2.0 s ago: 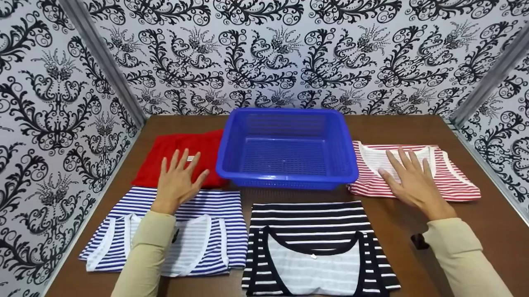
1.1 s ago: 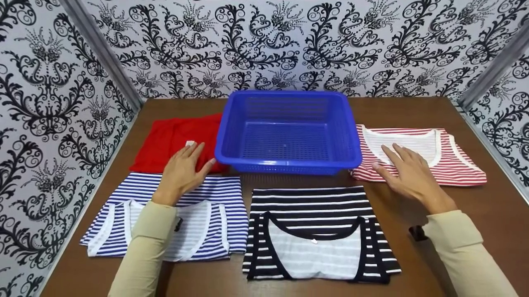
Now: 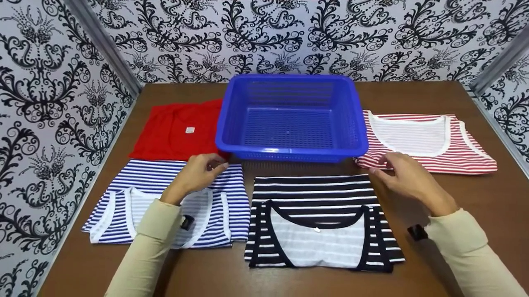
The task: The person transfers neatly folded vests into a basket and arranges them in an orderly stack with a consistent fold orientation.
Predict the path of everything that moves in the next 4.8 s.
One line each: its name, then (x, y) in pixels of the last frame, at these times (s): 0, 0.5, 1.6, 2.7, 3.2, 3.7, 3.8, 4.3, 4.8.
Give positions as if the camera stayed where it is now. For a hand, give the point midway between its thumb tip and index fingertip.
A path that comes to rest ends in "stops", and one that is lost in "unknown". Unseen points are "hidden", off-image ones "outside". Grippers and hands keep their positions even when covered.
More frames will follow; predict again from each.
black and white striped vest: (317, 222) (317, 222) (317, 222) (316, 209) (316, 210) (316, 212) (316, 213) (315, 212) (316, 205)
left hand: (229, 168) (253, 190) (261, 208) (270, 203) (274, 206) (274, 205) (273, 206) (268, 202) (262, 190)
right hand: (377, 171) (374, 191) (374, 212) (356, 201) (354, 202) (355, 204) (355, 204) (358, 202) (361, 186)

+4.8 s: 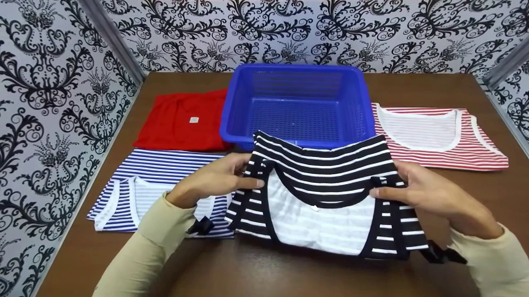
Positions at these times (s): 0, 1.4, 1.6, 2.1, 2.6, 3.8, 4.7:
black and white striped vest: (321, 198) (308, 165) (305, 158) (303, 142) (300, 128) (299, 109) (300, 105)
left hand: (267, 182) (252, 144) (251, 137) (247, 129) (245, 118) (246, 97) (249, 94)
right hand: (368, 180) (363, 161) (362, 157) (359, 136) (353, 119) (350, 105) (351, 96)

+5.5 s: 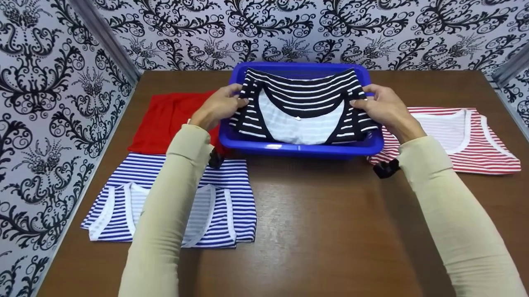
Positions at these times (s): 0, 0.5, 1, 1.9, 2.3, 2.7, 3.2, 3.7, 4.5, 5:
black and white striped vest: (301, 111) (300, 110) (299, 113) (298, 117) (297, 118) (297, 119) stops
left hand: (251, 97) (250, 100) (249, 101) (249, 103) (250, 104) (250, 105) (249, 108) (247, 113) (248, 116) (248, 117)
right hand: (354, 102) (353, 102) (354, 103) (348, 107) (347, 107) (347, 108) (346, 110) (346, 112) (347, 118) (350, 118)

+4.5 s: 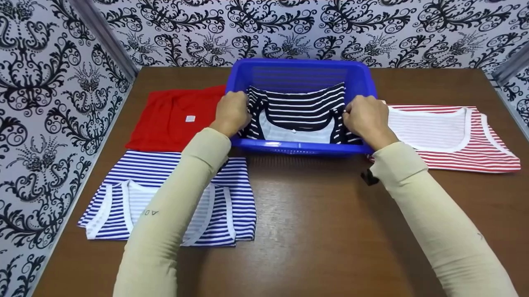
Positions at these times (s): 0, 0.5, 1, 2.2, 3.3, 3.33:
left hand: (248, 113) (248, 115) (251, 125) (260, 121) (215, 129) (212, 130)
right hand: (348, 116) (351, 116) (348, 114) (345, 113) (317, 127) (316, 129)

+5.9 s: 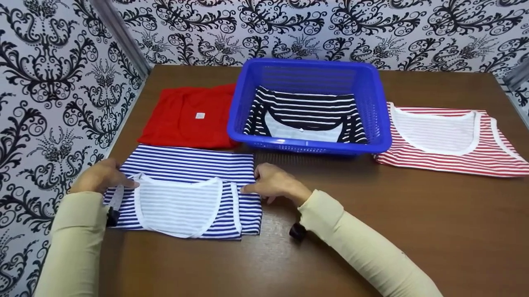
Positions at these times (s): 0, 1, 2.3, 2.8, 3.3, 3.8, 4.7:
blue and white striped vest: (184, 191) (183, 190) (185, 188) (186, 188) (192, 184) (188, 186) (184, 187)
right hand: (249, 192) (237, 193) (240, 195) (238, 196) (239, 190) (237, 185) (230, 181)

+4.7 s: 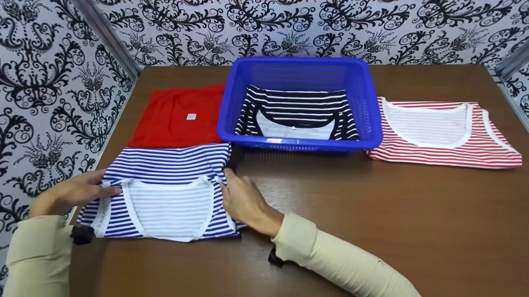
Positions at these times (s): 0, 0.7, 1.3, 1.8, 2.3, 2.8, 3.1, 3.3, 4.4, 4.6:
blue and white striped vest: (169, 191) (169, 176) (188, 162) (200, 153) (213, 145) (225, 137) (233, 133) (239, 128) (269, 110) (276, 107)
left hand: (124, 182) (121, 173) (133, 158) (144, 150) (155, 142) (168, 133) (174, 128) (180, 123) (204, 104) (209, 102)
right hand: (222, 182) (226, 169) (247, 154) (263, 143) (277, 135) (292, 125) (298, 120) (305, 115) (335, 98) (341, 96)

